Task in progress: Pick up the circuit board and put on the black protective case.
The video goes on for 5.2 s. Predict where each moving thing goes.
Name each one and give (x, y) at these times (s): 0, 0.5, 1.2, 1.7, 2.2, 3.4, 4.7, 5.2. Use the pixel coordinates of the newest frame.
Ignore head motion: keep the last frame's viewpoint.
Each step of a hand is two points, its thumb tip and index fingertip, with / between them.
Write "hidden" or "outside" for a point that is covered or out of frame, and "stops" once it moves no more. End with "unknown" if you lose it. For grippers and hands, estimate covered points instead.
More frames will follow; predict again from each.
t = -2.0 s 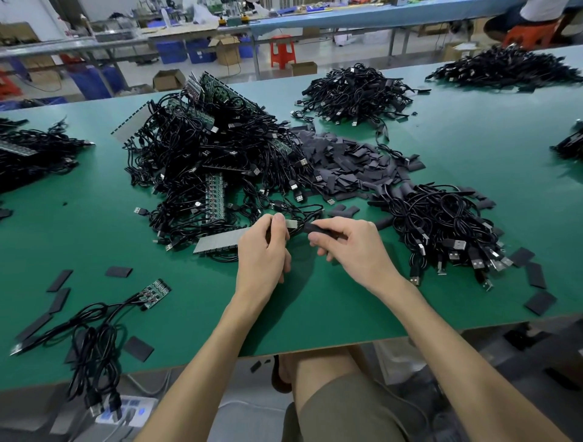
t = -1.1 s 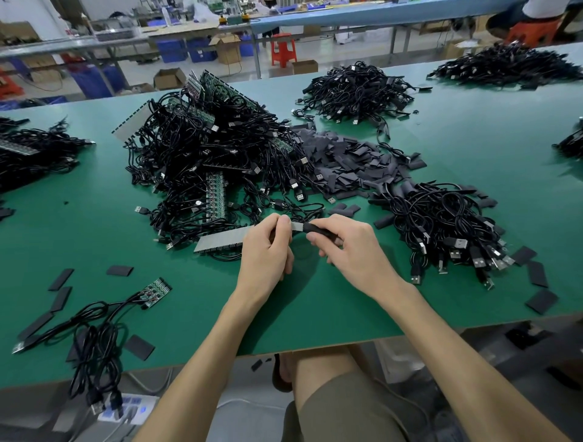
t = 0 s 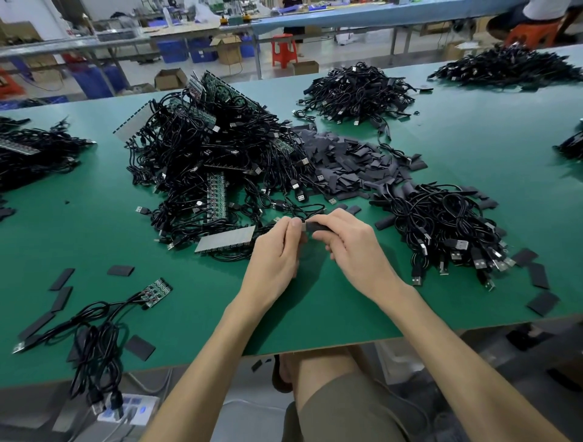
black protective sleeve: (315, 227) (324, 223) (332, 223) (328, 226) (328, 229) (319, 232) (312, 228) (319, 223)
left hand: (298, 216)/(303, 241) (306, 228)/(306, 230) (303, 229)/(304, 228) (310, 231)/(310, 230) (309, 234)/(312, 229) (302, 233)/(304, 232) (296, 229)/(299, 228) (301, 230)/(300, 229)
right hand: (318, 231)/(309, 221) (325, 222)/(320, 219) (322, 224)/(317, 223) (317, 229)/(314, 228) (316, 232)/(313, 232) (329, 215)/(311, 227) (321, 228)/(313, 222) (334, 213)/(316, 220)

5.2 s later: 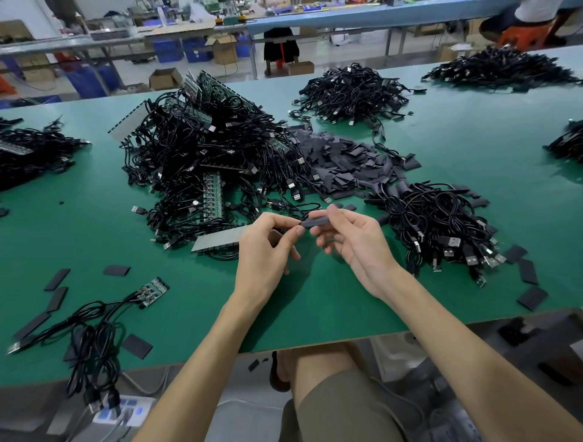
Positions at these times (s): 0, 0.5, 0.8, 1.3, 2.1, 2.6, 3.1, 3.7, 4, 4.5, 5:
circuit board panel with black cables: (220, 239) (220, 239) (220, 239) (220, 239) (213, 246) (294, 233) (294, 232) (288, 235) (287, 237) (298, 238) (255, 253)
small circuit board with USB cable: (306, 223) (348, 211) (344, 213) (409, 156) (434, 189) (434, 189) hidden hidden hidden hidden hidden
black protective sleeve: (314, 221) (361, 196) (363, 190) (412, 168) (447, 180) stops
small circuit board with USB cable: hidden hidden hidden hidden hidden (306, 227) (305, 225) (304, 225) (321, 211) (372, 202) (372, 194)
left hand: (297, 228)/(295, 227) (323, 243)/(325, 238) (326, 256)/(327, 240) (419, 176)/(407, 181) (281, 223)/(260, 237) (286, 232)/(292, 230) (299, 230)/(295, 228) (296, 229)/(289, 234) (279, 222)/(276, 227) (280, 234)/(288, 232) (314, 253)/(331, 242)
right hand: (328, 211)/(311, 218) (365, 190)/(351, 197) (366, 188)/(353, 194) (325, 215)/(316, 208) (324, 220)/(317, 214) (308, 241)/(305, 216) (309, 235)/(310, 229) (309, 234)/(314, 234) (320, 218)/(323, 224) (368, 202)/(363, 212) (373, 199)/(368, 193)

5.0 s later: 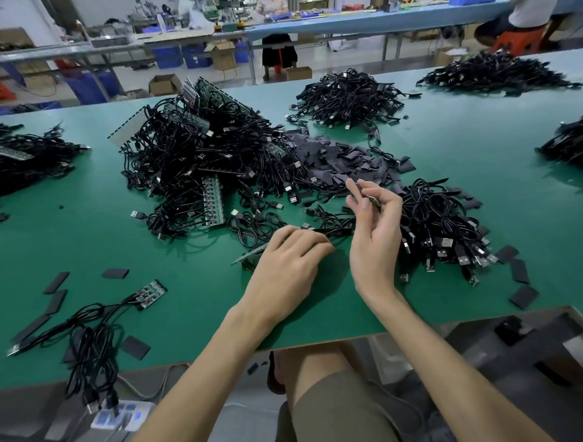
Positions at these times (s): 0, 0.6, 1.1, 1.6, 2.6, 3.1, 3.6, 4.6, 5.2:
circuit board panel with black cables: (252, 253) (203, 264) (174, 259) stops
small circuit board with USB cable: (366, 195) (360, 191) (358, 197) (333, 205) (318, 214) (316, 211) (313, 217) (315, 223) (313, 232)
black protective sleeve: hidden (342, 227) (343, 222) (304, 230) (306, 230) (299, 221) (300, 221) (301, 224) (305, 233)
left hand: (311, 253)/(327, 243) (254, 266)/(268, 240) (343, 223)/(335, 222) (297, 228)/(297, 231) (306, 238)/(302, 227) (295, 232)/(292, 225) (293, 229)/(293, 225) (293, 229)/(289, 229) (297, 238)/(299, 231)
right hand: (367, 200)/(363, 194) (357, 200)/(357, 191) (355, 201)/(356, 192) (336, 213)/(337, 209) (311, 228)/(319, 234) (320, 220)/(309, 224) (324, 220)/(323, 219) (327, 218)/(325, 222) (317, 227)/(316, 232)

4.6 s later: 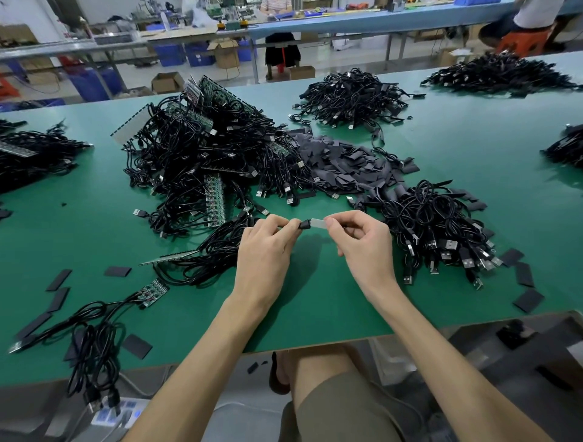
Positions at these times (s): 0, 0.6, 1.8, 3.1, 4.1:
small circuit board with USB cable: (318, 223) (316, 233) (312, 236) stops
black protective sleeve: (304, 224) (308, 234) (309, 236) (302, 233) (302, 234)
left hand: (295, 229)/(292, 229) (299, 239)/(301, 231) (298, 244)/(305, 236) (292, 225)/(298, 232) (291, 238)/(301, 227)
right hand: (330, 219)/(328, 223) (320, 227)/(319, 233) (315, 233)/(318, 239) (313, 237)/(310, 234) (315, 232)/(315, 237)

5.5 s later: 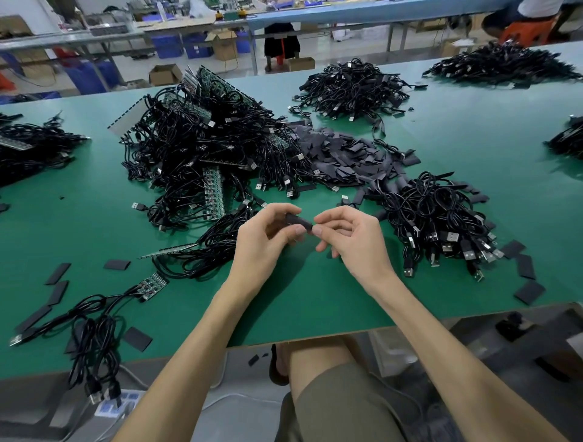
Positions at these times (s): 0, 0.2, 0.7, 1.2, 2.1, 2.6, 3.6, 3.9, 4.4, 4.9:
circuit board panel with black cables: (174, 252) (174, 252) (174, 252) (174, 252) (174, 252) (174, 252) (174, 252) (176, 252) (276, 247) (281, 243)
small circuit board with USB cable: (310, 227) (310, 227) (310, 227) (310, 228) (306, 226) (324, 213) (378, 185) hidden hidden hidden
black protective sleeve: (300, 221) (300, 223) (300, 223) (300, 224) (300, 221) (326, 196) (351, 185) hidden hidden hidden
left hand: (298, 229)/(296, 213) (294, 226)/(294, 218) (294, 227)/(296, 220) (290, 225)/(293, 221) (291, 213)/(293, 211) (319, 246)/(319, 232) (368, 183)/(373, 174) (265, 219)/(248, 218) (309, 261)/(312, 225) (310, 255)/(287, 229)
right hand: (315, 230)/(318, 225) (315, 230)/(317, 226) (316, 230)/(317, 226) (316, 231)/(314, 227) (309, 230)/(312, 229) (326, 213)/(318, 214) (326, 227)/(318, 224) (323, 225)/(317, 219) (323, 225)/(320, 211) (301, 246)/(296, 226)

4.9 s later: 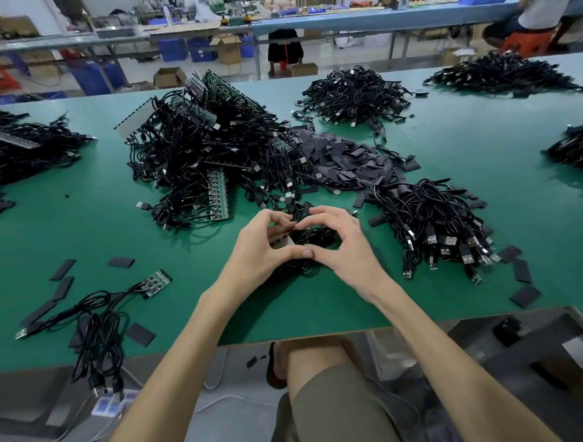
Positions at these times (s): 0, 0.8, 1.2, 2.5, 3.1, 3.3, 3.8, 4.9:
circuit board panel with black cables: (284, 242) (289, 237) (290, 237) (243, 254) (225, 260) (212, 266) (208, 256) (186, 262)
small circuit board with USB cable: hidden (300, 232) (304, 229) (373, 207) (398, 209) (399, 207) (375, 203) (318, 214)
black protective sleeve: hidden hidden hidden (335, 258) (335, 258) (335, 258) (335, 258) (314, 234)
left hand: (312, 255)/(289, 230) (294, 236)/(293, 226) (297, 231)/(294, 230) (292, 230)/(291, 209) (262, 241)/(277, 228) (250, 240)/(260, 226) (287, 247)/(301, 228) (306, 235)/(305, 235)
right hand: (302, 246)/(298, 227) (307, 231)/(305, 225) (308, 234)/(308, 231) (367, 206)/(363, 208) (393, 207)/(387, 208) (395, 208)/(386, 208) (373, 206)/(366, 208) (323, 220)/(320, 224)

